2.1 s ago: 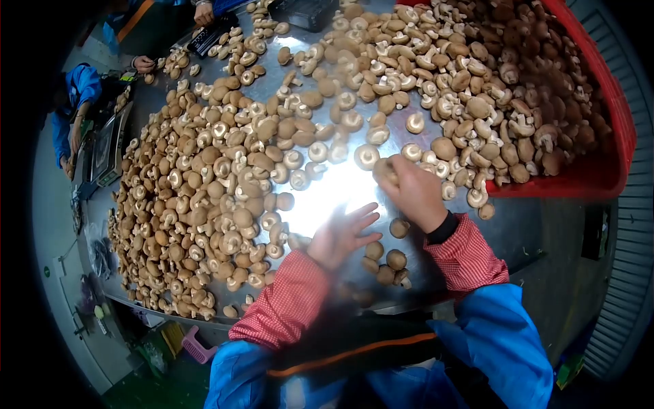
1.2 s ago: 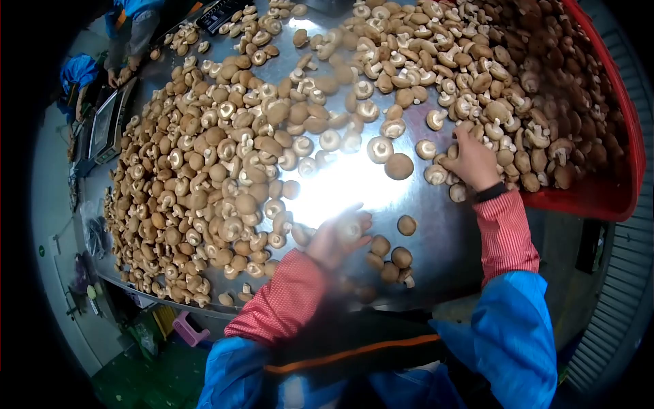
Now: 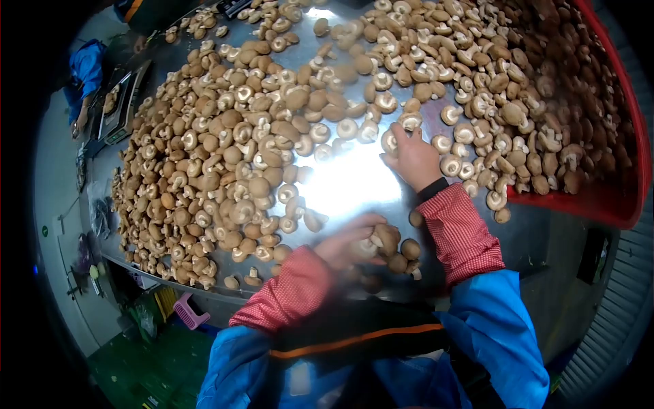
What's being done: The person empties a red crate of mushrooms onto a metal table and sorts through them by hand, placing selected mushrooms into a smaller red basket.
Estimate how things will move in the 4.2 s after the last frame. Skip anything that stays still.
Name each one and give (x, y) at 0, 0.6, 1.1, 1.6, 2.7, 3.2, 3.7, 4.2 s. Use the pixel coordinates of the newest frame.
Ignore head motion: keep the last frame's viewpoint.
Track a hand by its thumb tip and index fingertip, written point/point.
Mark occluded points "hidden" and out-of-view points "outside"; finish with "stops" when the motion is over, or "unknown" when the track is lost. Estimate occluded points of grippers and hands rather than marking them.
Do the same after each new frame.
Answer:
handful of shiitake mushrooms: (376, 242) (373, 249) (370, 254) (363, 250) (361, 237) (365, 236) (366, 233) (363, 230)
left hand: (368, 227)/(383, 220) (362, 244)/(371, 212) (363, 234)/(372, 234) (349, 219)/(372, 225) (347, 208)/(369, 212) (354, 205)/(383, 209) (364, 219)/(386, 209) (352, 216)/(376, 202)
right hand: (392, 152)/(398, 129) (336, 242)/(335, 224) (468, 47)/(488, 34) (365, 65)/(386, 49) (371, 31)/(370, 23) (425, 48)/(427, 35) (413, 53)/(405, 32) (415, 12)/(411, 7)

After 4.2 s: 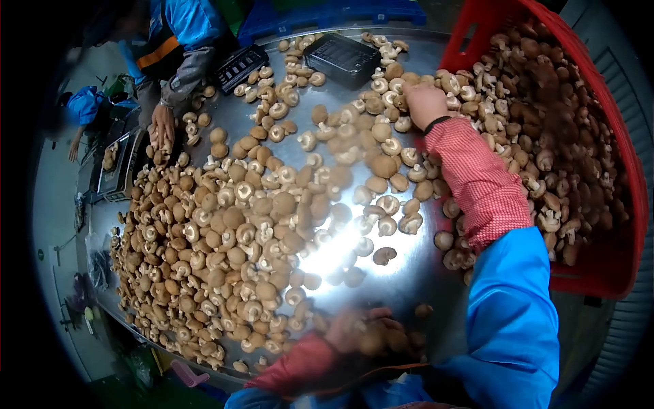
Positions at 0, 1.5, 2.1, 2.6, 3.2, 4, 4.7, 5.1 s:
handful of shiitake mushrooms: hidden hidden hidden (311, 288) (351, 309) (352, 302) (357, 317) (341, 316)
left hand: (361, 325)/(383, 310) (281, 396)/(288, 402) (294, 354)/(311, 349) (288, 275)/(330, 266) (327, 291)/(351, 293) (326, 284)/(356, 289) (332, 295)/(361, 305) (320, 294)/(343, 306)
right hand: (415, 97)/(411, 90) (273, 250)/(274, 230) (344, 181)/(341, 166) (321, 278)/(312, 248) (310, 143)/(321, 117) (393, 97)/(409, 84) (322, 179)/(328, 171) (292, 185)/(290, 161)

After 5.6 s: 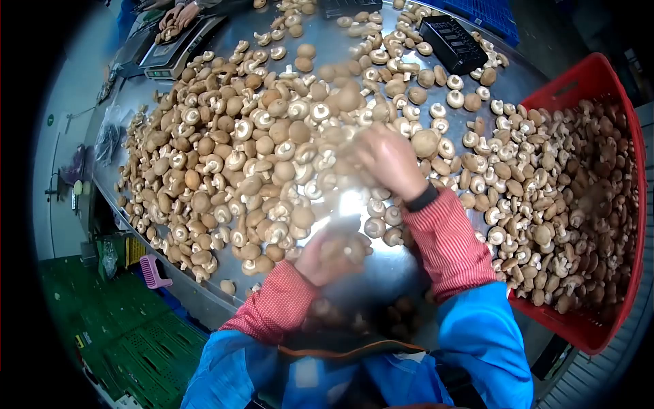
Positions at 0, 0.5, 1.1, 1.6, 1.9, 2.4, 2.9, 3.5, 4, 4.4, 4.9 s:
handful of shiitake mushrooms: (345, 252) (318, 229) (340, 255) (327, 272) (265, 326) hidden hidden hidden hidden hidden hidden
left hand: (321, 221)/(356, 221) (290, 215)/(331, 209) (313, 232)/(354, 230) (316, 276)/(336, 258) (246, 310)/(277, 313) (245, 334)/(249, 335) (254, 282)/(276, 279) (326, 325)/(327, 303) (321, 242)/(331, 224) (287, 175)/(288, 157) (240, 122)/(225, 98)
right hand: (356, 158)/(358, 152) (350, 190)/(361, 184) (400, 125)/(406, 108) (336, 116)/(339, 92) (264, 299)/(252, 265) (253, 216)/(254, 195) (265, 118)/(268, 107) (422, 227)/(451, 204) (376, 152)/(417, 136) (316, 91)/(347, 81) (290, 112)/(318, 72)

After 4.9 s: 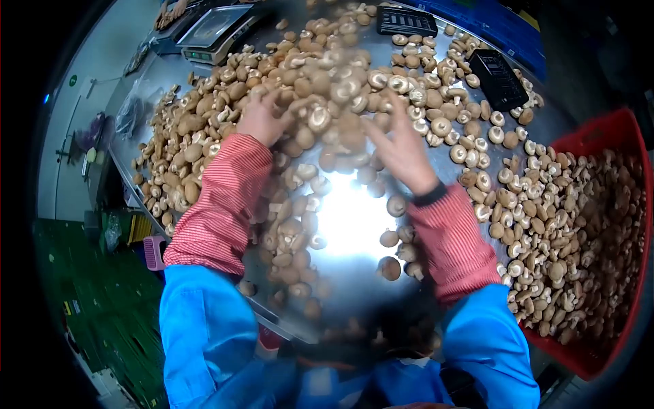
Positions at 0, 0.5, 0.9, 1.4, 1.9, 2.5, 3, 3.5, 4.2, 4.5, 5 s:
left hand: (292, 123)/(278, 94) (306, 282)/(303, 253) (327, 279)/(330, 263) (319, 253)/(336, 251) (298, 262)/(329, 265) (255, 341)/(249, 331) (277, 306)/(258, 271) (310, 206)/(267, 168) (271, 77)/(241, 61) (375, 239)/(392, 198) (369, 173)/(384, 160)
right hand: (362, 126)/(390, 91) (417, 261)/(437, 232) (333, 172)/(332, 158) (356, 165)/(368, 138) (321, 285)/(308, 252) (429, 241)/(455, 213) (347, 255)/(378, 210) (307, 186)/(334, 160) (389, 67)/(414, 59) (479, 127)/(502, 120) (402, 107)/(423, 100)

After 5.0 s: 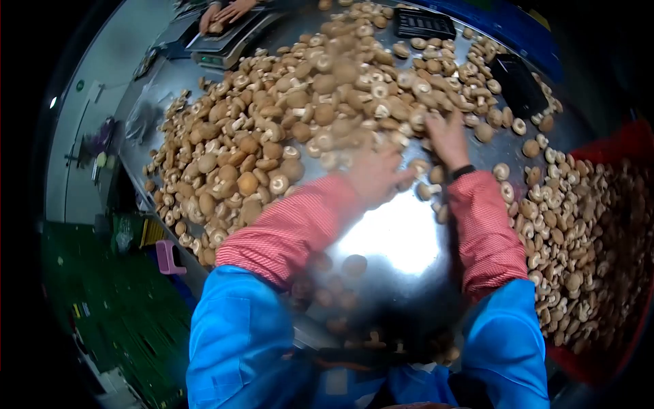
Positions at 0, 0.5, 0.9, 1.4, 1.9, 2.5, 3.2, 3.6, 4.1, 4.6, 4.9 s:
handful of shiitake mushrooms: hidden hidden hidden hidden (469, 292) (459, 317) (450, 321) (449, 289) (437, 295) (434, 310) (414, 302)
pale shiitake mushroom: hidden hidden hidden hidden hidden hidden hidden hidden (480, 232) (452, 229) (457, 263)
left hand: (393, 186)/(409, 173) (320, 130)/(318, 93) (389, 238)/(401, 215) (494, 193)/(503, 179) (473, 275)/(478, 284) (473, 302)/(469, 300) (463, 307)/(461, 304) (452, 268)/(465, 272) (441, 273)/(451, 278) (441, 320)/(447, 298) (419, 300)/(426, 277)
right hand: (427, 116)/(447, 108) (436, 157)/(455, 125) (527, 207)/(536, 200) (523, 254)/(525, 248) (533, 254)/(546, 240) (512, 226)/(531, 211) (548, 221)/(556, 213) (478, 271)/(482, 253) (467, 271)/(479, 256) (448, 238)/(459, 209) (449, 272)/(461, 251)

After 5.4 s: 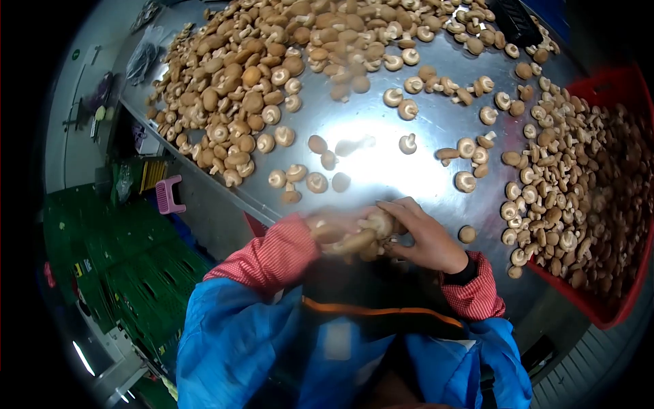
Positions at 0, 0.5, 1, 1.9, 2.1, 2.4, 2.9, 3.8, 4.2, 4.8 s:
handful of shiitake mushrooms: (363, 235) (262, 254) hidden hidden hidden hidden hidden hidden hidden hidden
handful of shiitake mushrooms: hidden hidden hidden hidden hidden hidden hidden (439, 246) (449, 243) (418, 241)
left hand: (370, 239)/(387, 223) (261, 245)/(252, 234) (331, 247)/(330, 248) (391, 182)/(405, 163) (386, 153)/(395, 128) (421, 203)/(437, 181) (432, 217)/(445, 204) (454, 223)/(455, 239) (461, 222)/(457, 233) (434, 226)/(437, 223)
right hand: (392, 239)/(383, 199) (376, 228)/(374, 203) (471, 247)/(491, 241) (439, 199)/(468, 176) (544, 199)/(566, 195) (568, 218)/(581, 228) (508, 214)/(522, 210) (536, 256)/(543, 255) (476, 238)/(482, 226) (493, 175)/(512, 168)

